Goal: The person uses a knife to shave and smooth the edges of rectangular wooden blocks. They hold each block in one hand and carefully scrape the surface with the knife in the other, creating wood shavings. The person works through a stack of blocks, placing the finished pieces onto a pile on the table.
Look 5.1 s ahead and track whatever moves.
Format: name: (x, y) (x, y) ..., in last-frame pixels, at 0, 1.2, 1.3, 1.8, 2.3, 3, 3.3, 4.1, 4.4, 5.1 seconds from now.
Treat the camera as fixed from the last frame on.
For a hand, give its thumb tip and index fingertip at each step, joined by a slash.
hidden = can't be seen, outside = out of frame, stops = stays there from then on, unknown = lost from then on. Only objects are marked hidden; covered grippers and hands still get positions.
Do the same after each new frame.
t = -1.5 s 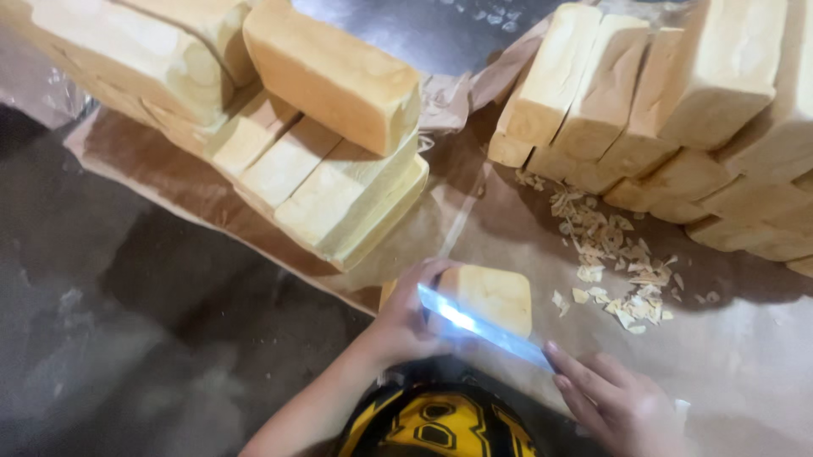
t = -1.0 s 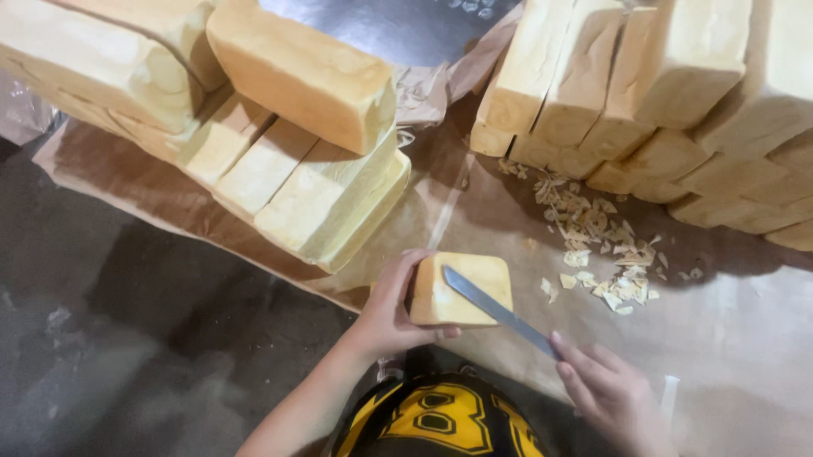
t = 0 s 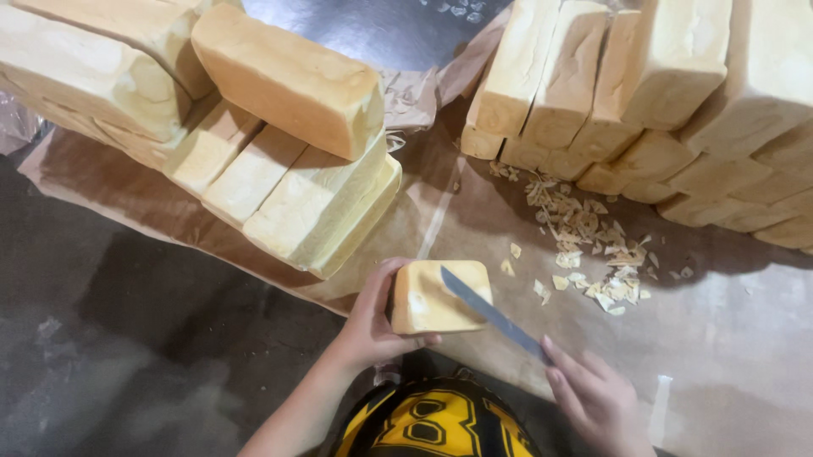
long knife with green and yellow handle: (523, 340) (539, 223) (550, 269) (537, 299) (517, 342) (514, 316) (608, 304) (532, 248) (519, 256) (531, 315)
pale rectangular block with a white streak: (441, 298) (411, 281) (407, 283) (432, 295) (479, 311) (466, 292) (454, 288) (420, 295) (411, 270) (417, 280)
left hand: (439, 344)/(413, 261) (395, 327)/(392, 254) (368, 329)/(346, 256) (446, 341)/(442, 248) (467, 360)/(458, 269) (464, 347)/(445, 255) (448, 326)/(436, 237) (379, 326)/(374, 286) (415, 346)/(400, 257) (386, 282)/(385, 255)
right hand: (548, 371)/(545, 339) (527, 264)/(524, 252) (522, 288)/(511, 277) (588, 337)/(585, 298) (543, 369)/(531, 339) (558, 361)/(552, 331) (617, 354)/(626, 327) (513, 266)/(506, 246) (500, 277)/(494, 259) (542, 337)/(536, 306)

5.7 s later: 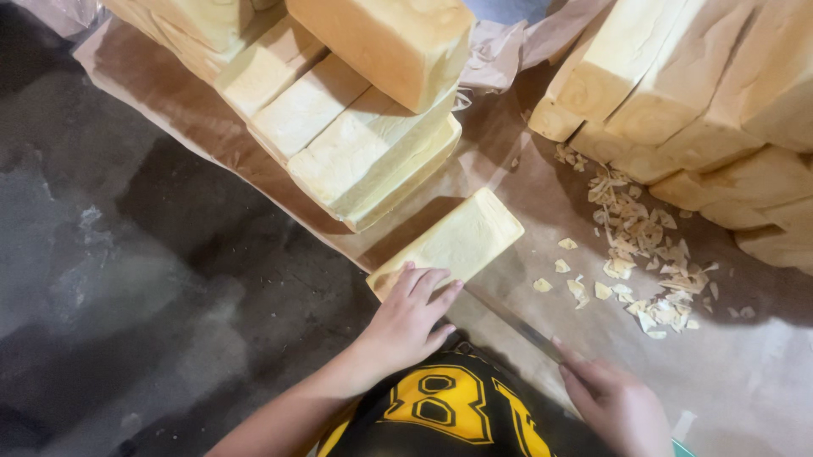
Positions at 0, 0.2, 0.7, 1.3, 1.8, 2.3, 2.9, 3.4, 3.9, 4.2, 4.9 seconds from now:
long knife with green and yellow handle: (546, 345) (540, 344) (513, 333) (552, 314) (550, 262) (562, 258) (562, 258) (569, 290) (567, 322) (558, 325) (567, 347)
pale rectangular block with a white streak: (446, 250) (444, 250) (436, 247) (440, 243) (446, 292) (298, 31) (284, 6) stops
pale rectangular block with wrinkled sides: (616, 53) (616, 53) (616, 53) (616, 53) (616, 53) (616, 53) outside (502, 258) (545, 274) (547, 274) (544, 321)
left hand: (450, 333)/(457, 286) (450, 331)/(456, 287) (399, 320)/(398, 279) (416, 296)/(403, 292) (451, 292)/(420, 221) (314, 62)/(249, 32) (371, 207)/(350, 118) (473, 300)/(491, 196) (520, 330)/(534, 229) (520, 334)/(540, 231) (524, 365)/(541, 260)
right hand: (561, 375)/(559, 344) (558, 373)/(555, 343) (524, 355)/(512, 319) (571, 351)/(570, 324) (538, 314)/(558, 272) (358, 138)/(369, 60) (535, 34)/outside (585, 324)/(605, 301) (634, 384)/(627, 352) (605, 386)/(602, 347) (603, 387)/(607, 353)

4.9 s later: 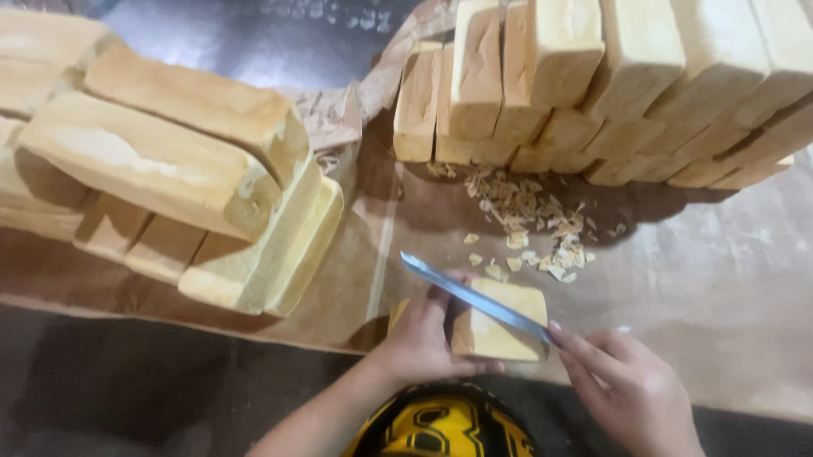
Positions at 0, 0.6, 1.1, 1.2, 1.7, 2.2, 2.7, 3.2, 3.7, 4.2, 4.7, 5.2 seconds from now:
long knife with green and yellow handle: (528, 326) (544, 364) (568, 301) (548, 304) (469, 292) (531, 269) (533, 229) (523, 258) (509, 299) (510, 278) (508, 267) (552, 271)
pale rectangular block with wrinkled sides: (495, 321) (484, 316) (434, 311) (424, 304) (403, 297) (398, 299) (386, 296) (434, 278) (453, 279) (439, 266) (435, 279) (440, 292)
left hand: (495, 369)/(469, 274) (488, 355)/(455, 265) (488, 286)/(473, 226) (481, 301)/(453, 229) (397, 352)/(365, 292) (349, 349)/(331, 340) (346, 324)/(291, 298) (423, 329)/(398, 244) (438, 329)/(417, 250) (434, 323)/(408, 242) (429, 326)/(399, 243) (433, 336)/(406, 258)
right hand: (561, 355)/(550, 328) (583, 387)/(575, 356) (602, 359)/(601, 330) (577, 345)/(576, 317) (488, 305)/(481, 285) (539, 299)/(541, 275) (475, 254)/(481, 260) (536, 320)/(523, 285) (540, 322)/(528, 294) (547, 310)/(540, 284) (535, 306)/(527, 278) (561, 294)/(557, 268)

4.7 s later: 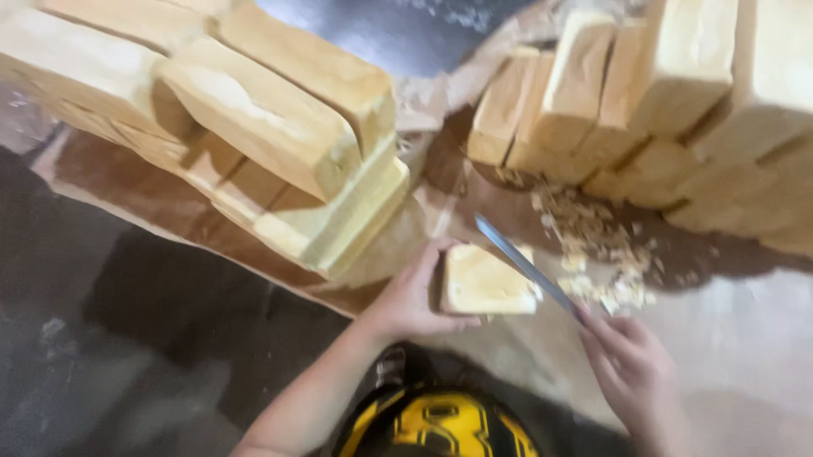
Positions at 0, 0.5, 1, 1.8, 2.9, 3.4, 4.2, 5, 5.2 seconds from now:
long knife with green and yellow handle: (554, 292) (603, 303) (629, 269) (602, 324) (509, 308) (480, 316) (538, 278) (549, 319) (570, 335)
pale rectangular block with wrinkled sides: (489, 279) (490, 294) (491, 268) (457, 271) (431, 271) (434, 272) (430, 272) (426, 280) (434, 278)
left hand: (475, 322)/(463, 237) (476, 333)/(465, 253) (483, 309)/(464, 228) (462, 257)/(430, 205) (451, 317)/(437, 261) (384, 298)/(374, 300) (417, 318)/(397, 287) (494, 309)/(481, 266) (472, 283)/(459, 286)
right hand: (582, 332)/(581, 302) (612, 328)/(613, 301) (608, 276)/(620, 260) (579, 335)/(582, 328) (532, 350)/(528, 315) (509, 357)/(501, 323) (560, 320)/(568, 300) (572, 370)/(574, 343) (592, 369)/(590, 341)

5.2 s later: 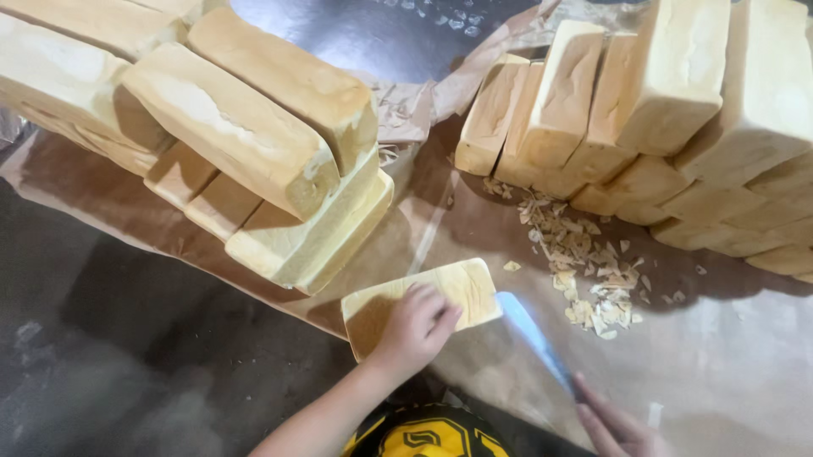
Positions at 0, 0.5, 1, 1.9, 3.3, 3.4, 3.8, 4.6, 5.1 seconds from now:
long knife with green and yellow handle: (561, 374) (529, 363) (547, 347) (550, 330) (453, 219) stops
pale rectangular block with wrinkled sides: (422, 306) (424, 295) (423, 310) (436, 312) (476, 317) (486, 323) (256, 231) (154, 125) (236, 152)
left hand: (461, 313)/(447, 313) (418, 362)/(414, 317) (392, 362)/(351, 284) (435, 307)/(437, 280) (455, 304)/(469, 302) (477, 333)/(463, 306) (221, 291)/(168, 246) (228, 203)/(67, 131) (174, 189)/(174, 178)
right hand: (583, 403)/(581, 373) (554, 402)/(555, 371) (562, 381)/(566, 358) (561, 360)/(567, 339) (536, 362)/(589, 320) (479, 387)/(515, 330) (343, 321)/(365, 262) (258, 200)/(285, 142) (369, 184)/(390, 157)

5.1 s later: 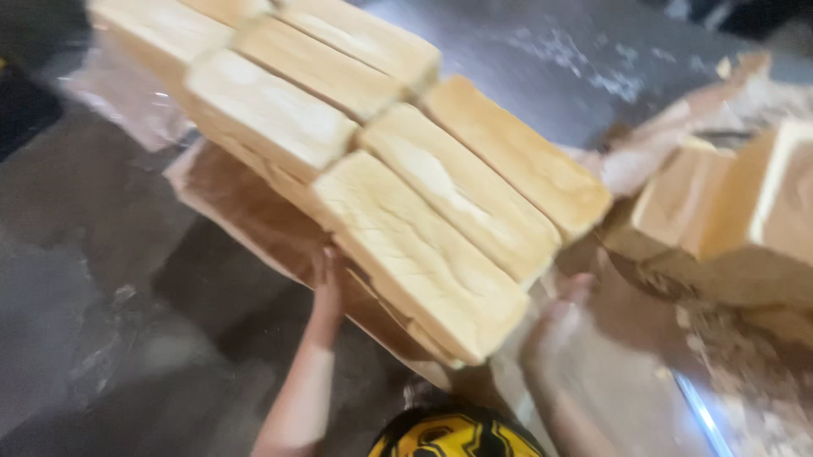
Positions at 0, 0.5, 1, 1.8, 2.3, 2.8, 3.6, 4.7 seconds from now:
long knife with green and yellow handle: (709, 428) (709, 428) (709, 428) (709, 428) outside outside outside outside
pale rectangular block: outside outside outside (532, 418) (535, 422) (614, 438) (597, 419) (571, 420)
left hand: (334, 255)/(326, 234) (357, 304)/(347, 286) (396, 323)/(399, 307) outside outside outside outside outside
right hand: (552, 307)/(577, 278) (470, 273)/(451, 262) (595, 290)/(657, 274) outside outside outside outside outside

